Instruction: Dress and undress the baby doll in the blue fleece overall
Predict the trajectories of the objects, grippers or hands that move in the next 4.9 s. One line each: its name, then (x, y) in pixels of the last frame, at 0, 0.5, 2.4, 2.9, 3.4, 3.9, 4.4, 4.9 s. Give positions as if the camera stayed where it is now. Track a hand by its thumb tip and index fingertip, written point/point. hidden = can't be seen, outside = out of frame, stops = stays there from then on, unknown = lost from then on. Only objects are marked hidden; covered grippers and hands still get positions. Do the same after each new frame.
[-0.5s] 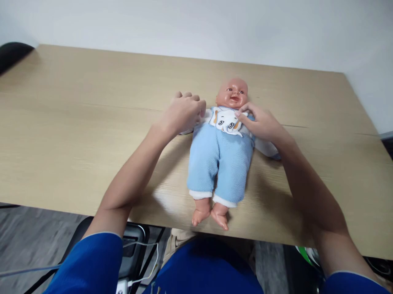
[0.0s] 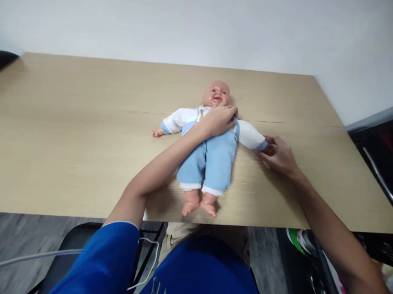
left hand: (232, 122)/(235, 119) (242, 125)/(243, 123) (230, 108)/(232, 103) (226, 113)/(230, 110) (229, 114)/(231, 110) (195, 121)/(192, 122) (191, 127)/(187, 131) (208, 114)/(207, 111)
right hand: (254, 151)/(261, 138) (242, 120)/(248, 109) unknown

